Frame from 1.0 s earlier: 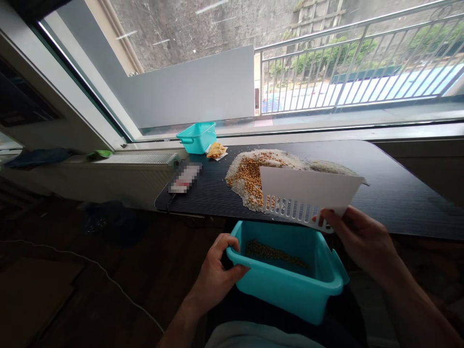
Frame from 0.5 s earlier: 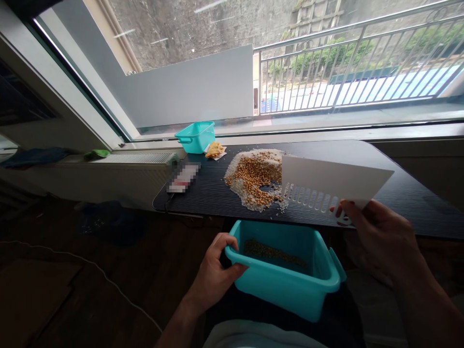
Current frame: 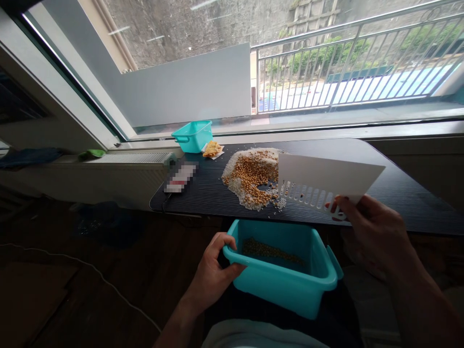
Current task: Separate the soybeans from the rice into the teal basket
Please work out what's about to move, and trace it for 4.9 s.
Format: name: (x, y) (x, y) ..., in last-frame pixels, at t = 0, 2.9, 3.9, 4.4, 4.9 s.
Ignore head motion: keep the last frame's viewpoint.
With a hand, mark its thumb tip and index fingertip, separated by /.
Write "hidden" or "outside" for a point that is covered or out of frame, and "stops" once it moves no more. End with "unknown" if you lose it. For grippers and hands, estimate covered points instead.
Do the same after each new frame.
white slotted plastic scraper: (326, 184) (307, 197) (315, 192) (319, 190) (315, 190)
right hand: (327, 192)/(332, 207) (319, 208)/(315, 212) unknown

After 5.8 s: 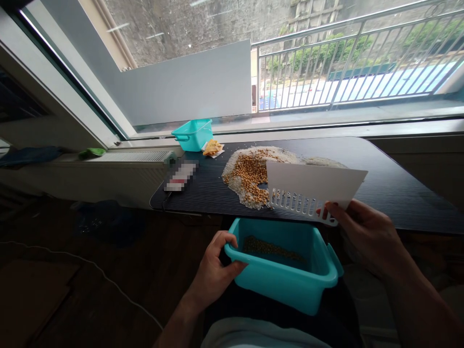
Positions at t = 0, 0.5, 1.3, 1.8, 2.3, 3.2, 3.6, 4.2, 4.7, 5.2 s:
white slotted plastic scraper: (312, 191) (309, 195) (320, 193) (304, 201) (338, 182) (313, 183) (311, 182) (313, 182) (309, 183) (307, 187)
right hand: (324, 200)/(318, 204) (319, 206)/(315, 209) (325, 204)/(323, 204) (315, 212)/(315, 216) (339, 193)/(335, 206) (322, 191)/(321, 202) (320, 192)/(319, 203) (324, 193)/(320, 201) (320, 193)/(316, 198) (322, 195)/(319, 203)

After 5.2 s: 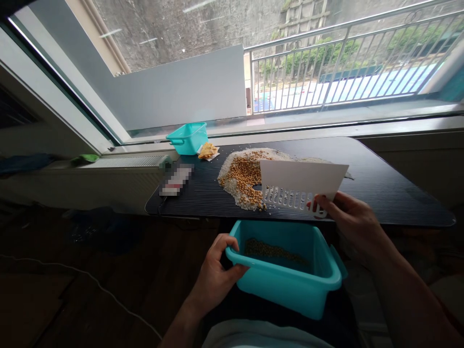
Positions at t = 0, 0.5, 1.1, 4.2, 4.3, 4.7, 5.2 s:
white slotted plastic scraper: (300, 187) (305, 189) (305, 195) (315, 192) (325, 186) (308, 171) (295, 180)
right hand: (315, 194)/(313, 202) (320, 199)/(316, 204) (319, 204)/(315, 210) (319, 205)/(321, 213) (327, 199)/(330, 209) (309, 182)/(312, 189) (302, 189)/(302, 195)

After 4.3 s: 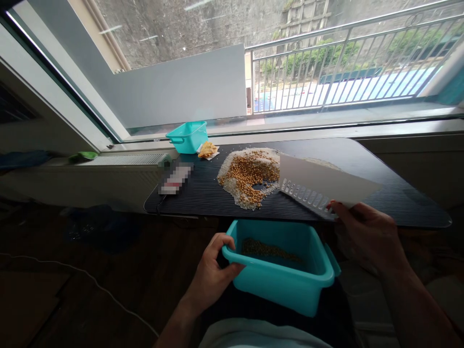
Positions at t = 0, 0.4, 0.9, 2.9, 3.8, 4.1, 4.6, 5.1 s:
white slotted plastic scraper: (323, 187) (307, 171) (293, 180) (296, 194) (302, 198) (290, 197) (288, 197) (286, 198)
right hand: (325, 199)/(328, 209) (308, 183)/(310, 190) (301, 189)/(301, 196) (309, 206)/(308, 211) (315, 211)/(312, 216) (305, 209)/(300, 213) (301, 210)/(301, 216) (299, 211)/(298, 215)

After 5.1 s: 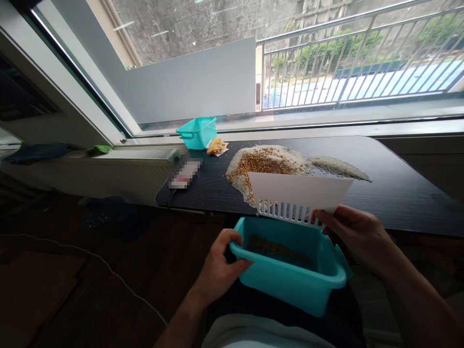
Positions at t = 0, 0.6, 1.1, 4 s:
white slotted plastic scraper: (297, 197) (295, 198) (326, 191) (325, 185)
right hand: (311, 211)/(309, 216) (306, 213)/(303, 218) (333, 205)/(331, 212) (325, 197)/(331, 208)

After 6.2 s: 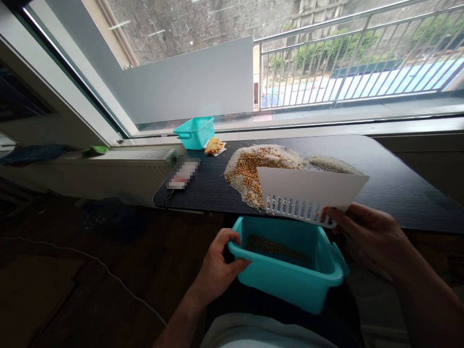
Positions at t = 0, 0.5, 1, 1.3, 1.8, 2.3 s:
white slotted plastic scraper: (308, 194) (312, 196) (305, 196) (320, 189) (315, 186) (310, 190)

